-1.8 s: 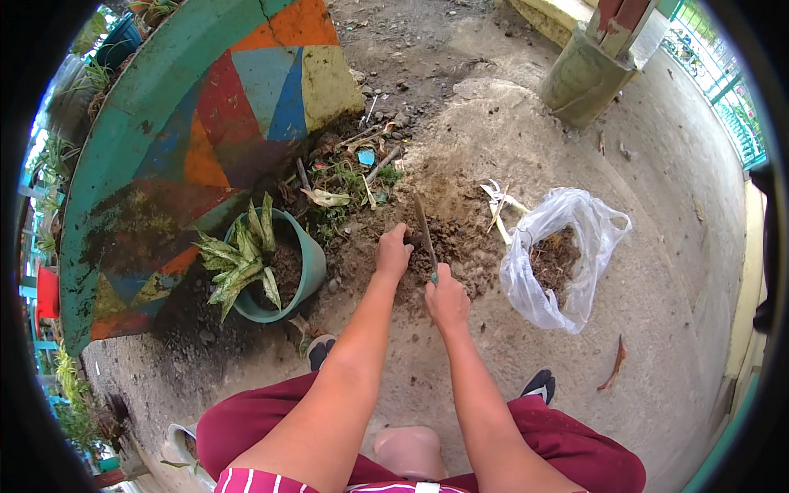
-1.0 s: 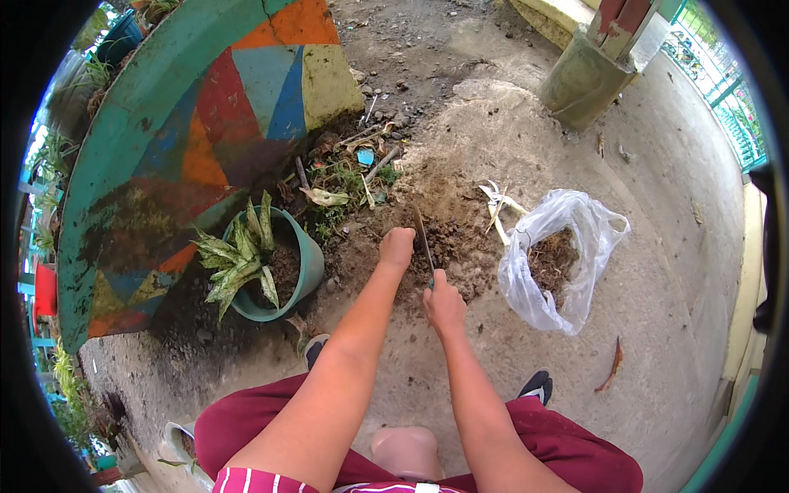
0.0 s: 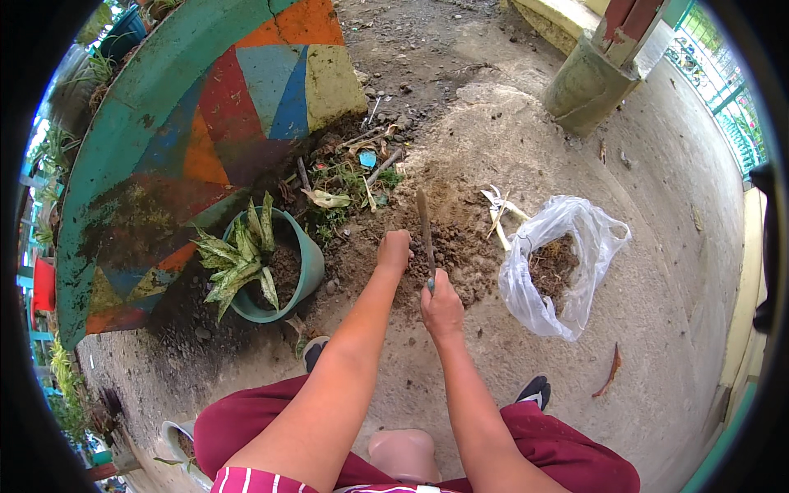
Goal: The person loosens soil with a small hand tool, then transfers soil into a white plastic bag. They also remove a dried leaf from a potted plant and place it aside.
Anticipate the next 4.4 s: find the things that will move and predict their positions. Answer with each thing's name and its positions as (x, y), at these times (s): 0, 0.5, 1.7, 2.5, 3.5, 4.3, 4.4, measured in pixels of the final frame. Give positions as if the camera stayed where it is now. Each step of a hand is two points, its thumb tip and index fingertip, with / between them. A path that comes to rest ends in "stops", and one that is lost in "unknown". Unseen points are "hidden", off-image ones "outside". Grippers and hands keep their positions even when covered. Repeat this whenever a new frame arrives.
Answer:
long knife with blue-banded handle: (428, 243) (425, 254) (429, 263) (421, 265) (430, 237) (419, 240) (420, 237)
left hand: (408, 254)/(405, 243) (407, 248)/(405, 233) (403, 246)/(404, 240) (400, 250)/(396, 239) (407, 232)/(401, 224) (395, 222)/(392, 225) (395, 220)/(397, 225)
right hand: (427, 287)/(437, 277) (429, 300)/(436, 290) (429, 304)/(438, 295) (423, 307)/(434, 296) (425, 285)/(436, 275) (422, 289)/(431, 277) (420, 289)/(429, 276)

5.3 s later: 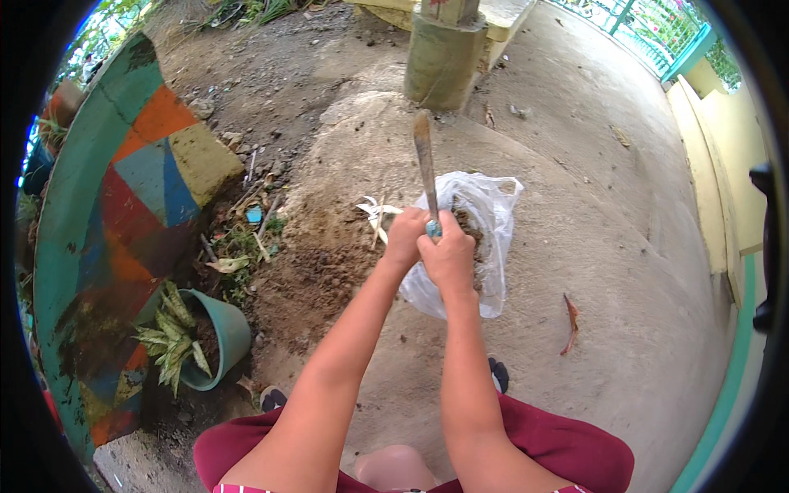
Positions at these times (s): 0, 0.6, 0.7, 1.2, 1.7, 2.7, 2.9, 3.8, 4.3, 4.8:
long knife with blue-banded handle: (429, 182) (462, 183) (434, 183) (304, 267) (312, 279) (317, 263) (326, 285) (325, 287) (316, 259) (319, 270)
left hand: (438, 231)/(436, 221) (459, 235)/(458, 221) (402, 210)/(399, 193) (304, 279)/(301, 271) (306, 278)/(305, 282) (310, 284)/(308, 268) (307, 277)/(303, 266) (311, 279)/(302, 263) (306, 275)/(304, 262) (313, 281)/(306, 266)
right hand: (428, 232)/(434, 219) (453, 228)/(459, 219) (427, 236)/(432, 225) (318, 297)/(332, 293) (324, 310)/(336, 306) (322, 299)/(333, 296) (335, 315)/(347, 313) (337, 321)/(350, 320) (322, 299)/(333, 297) (326, 304)/(337, 303)

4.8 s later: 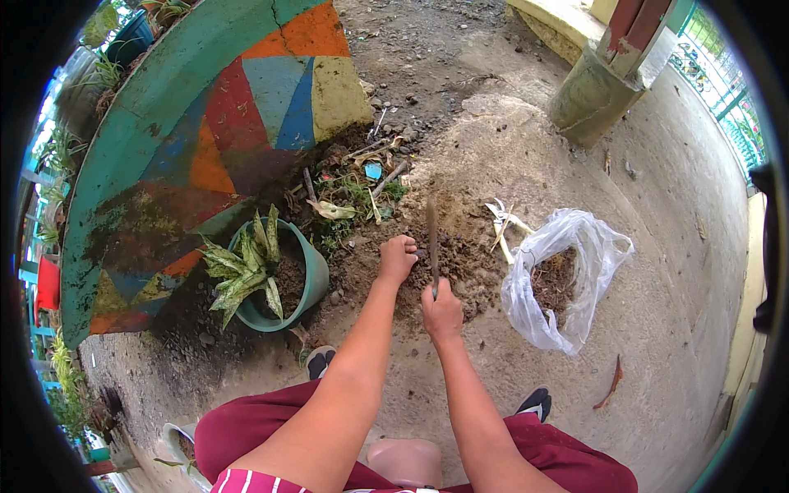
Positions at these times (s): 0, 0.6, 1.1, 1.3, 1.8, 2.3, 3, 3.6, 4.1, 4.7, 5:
long knife with blue-banded handle: (434, 251) (418, 272) (426, 257) (426, 264) (422, 260) (487, 185) (624, 240) (601, 258) (608, 242) (612, 251) (600, 247)
left hand: (414, 258)/(412, 241) (408, 265)/(406, 250) (410, 255)/(408, 243) (410, 254)/(410, 241) (402, 248)/(401, 241) (470, 212)/(459, 183) (532, 278)/(540, 267) (530, 266)/(535, 257) (530, 291)/(536, 288) (535, 269)/(544, 269) (526, 308)/(541, 294)
right hand: (429, 287)/(437, 290) (422, 310)/(432, 312) (428, 294)/(437, 298) (431, 299)/(441, 303) (425, 296)/(435, 298) (494, 232)/(501, 232) (609, 273)/(614, 273) (586, 290)/(596, 285) (588, 274)/(592, 270) (605, 294)/(607, 288) (595, 291)/(596, 285)

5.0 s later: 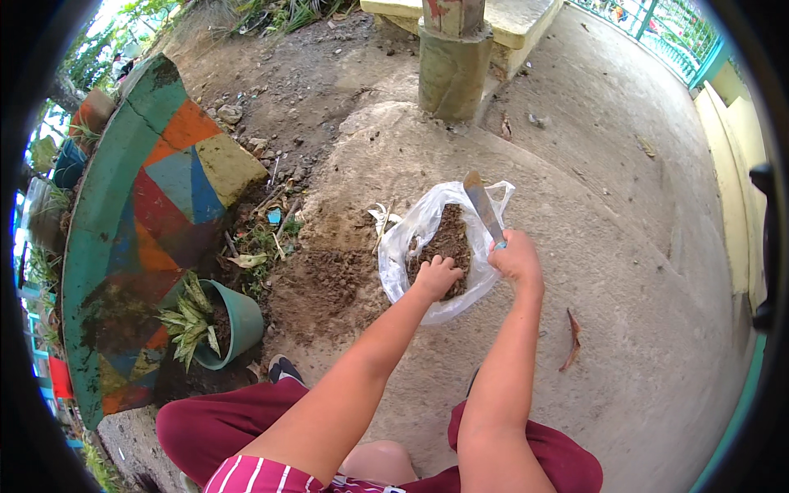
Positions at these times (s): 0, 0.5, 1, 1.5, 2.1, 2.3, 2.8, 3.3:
long knife with blue-banded handle: (486, 212) (475, 206) (474, 202) (474, 200) (443, 198) (445, 195) (444, 196) (438, 188)
white plastic bag of soil: (440, 250) (440, 254) (434, 252) (436, 250) (428, 256) (429, 255) (429, 259) (422, 256)
left hand: (445, 294)/(458, 276) (425, 245)/(432, 229) (407, 263)/(408, 261) (438, 246)/(443, 242) (418, 218)/(417, 216) (414, 224)/(413, 219) (428, 247)/(423, 237) (407, 232)/(405, 229)
right hand: (496, 256)/(496, 250) (484, 246)/(486, 241) (486, 247)/(486, 241) (487, 245)/(489, 237) (455, 238)/(460, 235) (455, 234)/(461, 232) (460, 237)/(461, 233) (450, 234)/(451, 231)

